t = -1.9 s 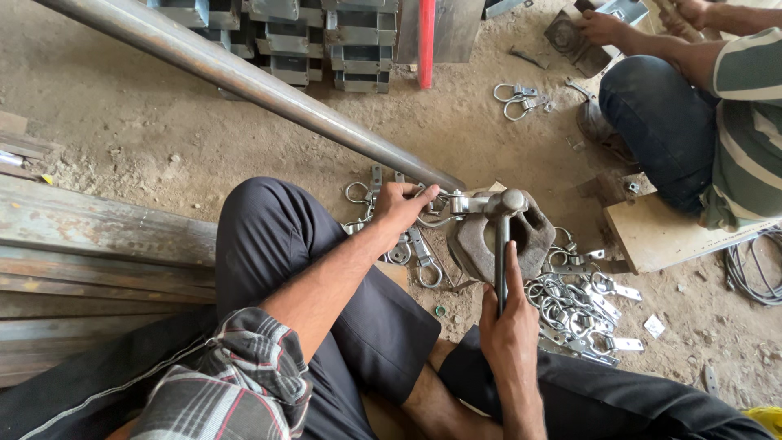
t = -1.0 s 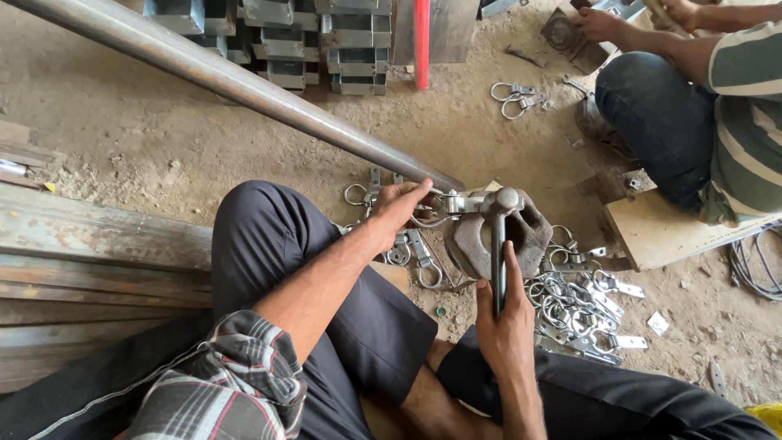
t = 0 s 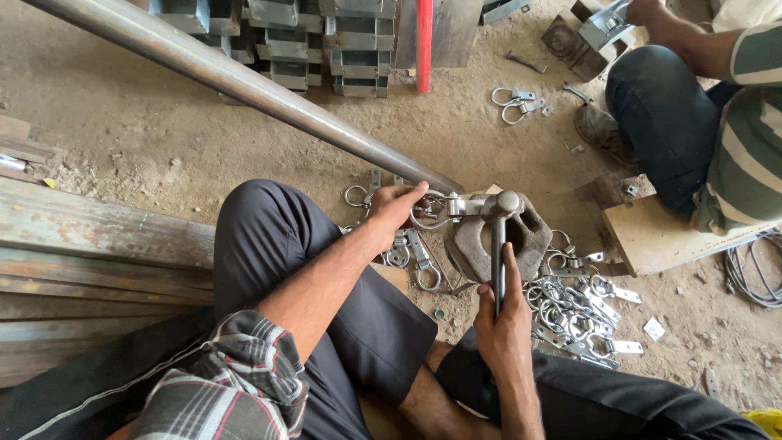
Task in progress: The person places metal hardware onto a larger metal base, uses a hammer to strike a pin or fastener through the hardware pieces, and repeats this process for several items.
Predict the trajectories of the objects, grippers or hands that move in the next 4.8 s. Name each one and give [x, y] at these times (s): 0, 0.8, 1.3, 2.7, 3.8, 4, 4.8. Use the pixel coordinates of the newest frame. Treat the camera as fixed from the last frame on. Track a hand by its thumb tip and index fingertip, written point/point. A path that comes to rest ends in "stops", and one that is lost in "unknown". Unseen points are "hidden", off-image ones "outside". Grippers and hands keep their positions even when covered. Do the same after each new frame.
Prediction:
ball-peen hammer: [500, 233] [499, 234] [498, 234] [538, 247] [518, 224] [582, 197] [584, 224]
metal hinge strap with ring: [455, 208] [455, 206] [455, 207] [469, 219] [459, 208] stops
left hand: [425, 189]/[426, 197] [428, 189]/[419, 201] [427, 191]/[420, 197] [459, 231]/[448, 206] [428, 230]/[435, 185] [422, 226]/[435, 187] [418, 213]/[435, 190]
right hand: [486, 288]/[511, 243] [487, 289]/[513, 243] [488, 290]/[512, 244] [516, 285]/[547, 259] [509, 272]/[531, 241] [565, 249]/[560, 242] [572, 247]/[592, 233]

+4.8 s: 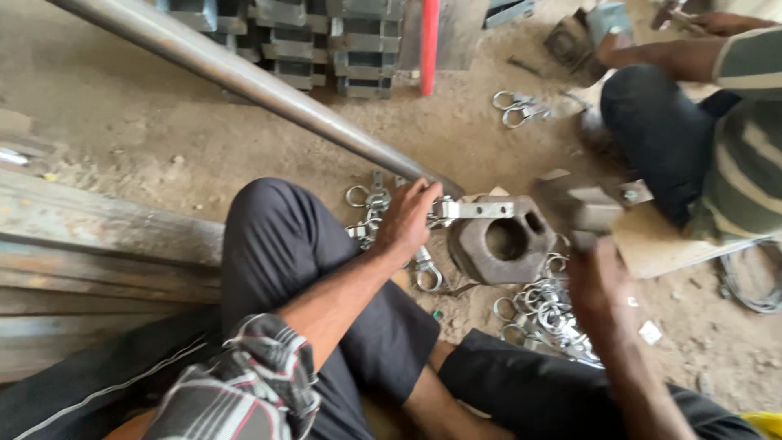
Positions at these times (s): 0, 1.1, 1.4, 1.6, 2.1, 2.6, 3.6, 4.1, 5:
ball-peen hammer: [584, 227] [566, 211] [517, 224] [514, 225] [561, 217] [523, 224] stops
metal hinge strap with ring: [462, 209] [460, 207] [459, 204] [456, 205] [480, 209] [469, 209] [465, 203] stops
left hand: [420, 215]/[438, 193] [431, 219]/[440, 192] [430, 224]/[443, 188] [438, 224]/[443, 183] [448, 225]/[461, 190] [448, 227]/[446, 181] [453, 223]/[453, 187] stops
right hand: [572, 250]/[592, 236] [554, 248]/[563, 254] [531, 263]/[545, 248] [526, 261]/[539, 257] [544, 251]/[560, 242] [530, 255]/[538, 264] [526, 252]/[534, 260] [525, 254]/[535, 267] [526, 254]/[533, 268]

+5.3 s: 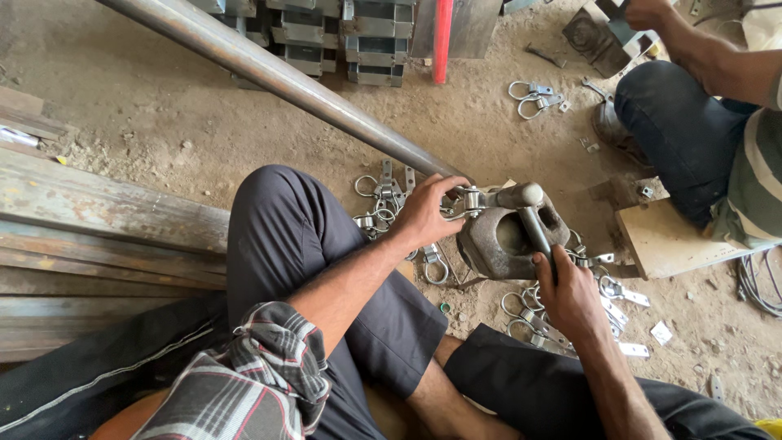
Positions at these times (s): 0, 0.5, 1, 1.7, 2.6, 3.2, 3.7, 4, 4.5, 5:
right hand: [539, 256]/[546, 271] [537, 257]/[544, 271] [537, 256]/[544, 270] [536, 256]/[544, 272] [540, 255]/[545, 271] [531, 263]/[547, 271] [535, 259]/[547, 278] [543, 246]/[552, 255] [544, 250]/[554, 264] [537, 251]/[550, 263]

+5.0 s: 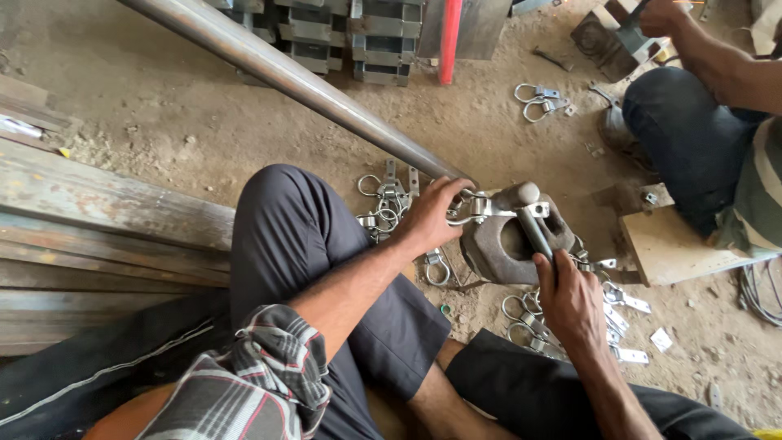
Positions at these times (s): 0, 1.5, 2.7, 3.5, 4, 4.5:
ball-peen hammer: [529, 224] [531, 229] [569, 222] [586, 222] [572, 217] [633, 295]
metal hinge strap with ring: [489, 207] [477, 205] [483, 207] [479, 200] [475, 207] [472, 172]
left hand: [465, 229]/[470, 189] [448, 219]/[459, 185] [443, 216]/[457, 185] [437, 212]/[450, 182] [432, 226]/[443, 182] [437, 206]/[434, 179]
right hand: [543, 258]/[555, 270] [539, 261]/[555, 268] [568, 259]/[579, 264] [567, 254]/[584, 256] [570, 253]/[567, 271] [645, 273]/[646, 287]

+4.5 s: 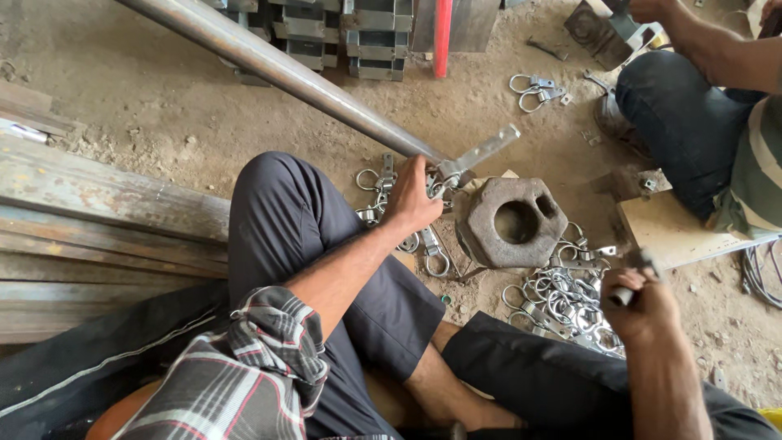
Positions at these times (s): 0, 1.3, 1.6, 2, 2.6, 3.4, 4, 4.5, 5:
ball-peen hammer: [632, 279] [614, 291] [614, 286] [607, 284] [600, 280] [612, 216] [547, 209] [555, 204] [548, 209]
metal hinge strap with ring: [467, 160] [478, 185] [479, 187] [478, 192] [479, 205] [473, 188] [473, 191] [477, 189] [477, 186]
left hand: [433, 195]/[429, 168] [445, 211]/[443, 194] [442, 213]/[445, 201] [445, 213]/[446, 197] [449, 214]/[453, 204] [459, 202]/[443, 178] [464, 197]/[441, 186] [462, 211]/[450, 168] [460, 212]/[451, 169]
right hand: [643, 256]/[644, 270] [612, 272]/[617, 274] [614, 275]/[620, 274] [610, 272]/[614, 274] [603, 267]/[607, 272] [596, 245]/[589, 259] [553, 247]/[566, 250] [562, 239]/[565, 250] [547, 247]/[560, 256]

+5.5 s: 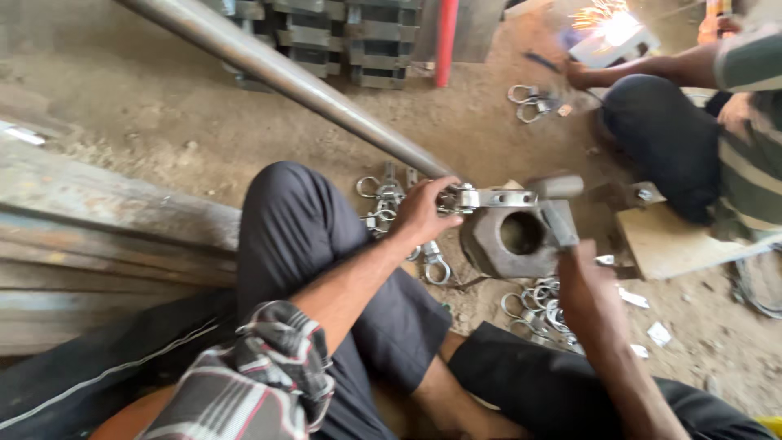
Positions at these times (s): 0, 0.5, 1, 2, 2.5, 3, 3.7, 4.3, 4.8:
ball-peen hammer: [556, 216] [586, 210] [534, 222] [562, 221] [562, 215] [593, 212] [634, 304] [603, 300] [591, 305]
metal hinge strap with ring: [480, 198] [483, 200] [479, 197] [492, 198] [492, 202] [487, 209] [479, 159] [486, 171] [483, 207]
left hand: [460, 222]/[455, 182] [465, 224]/[461, 182] [466, 223]/[462, 179] [472, 221]/[470, 180] [470, 225]/[467, 183] [454, 232]/[449, 184] [468, 202]/[454, 206] [478, 215]/[468, 207] [452, 230]/[448, 184]
right hand: [563, 256]/[577, 259] [571, 248]/[583, 252] [538, 259]/[553, 266] [549, 255]/[562, 259] [551, 250]/[564, 257] [586, 243]/[584, 256] [641, 291]/[638, 296] [625, 291]/[615, 303] [606, 291]/[589, 299]

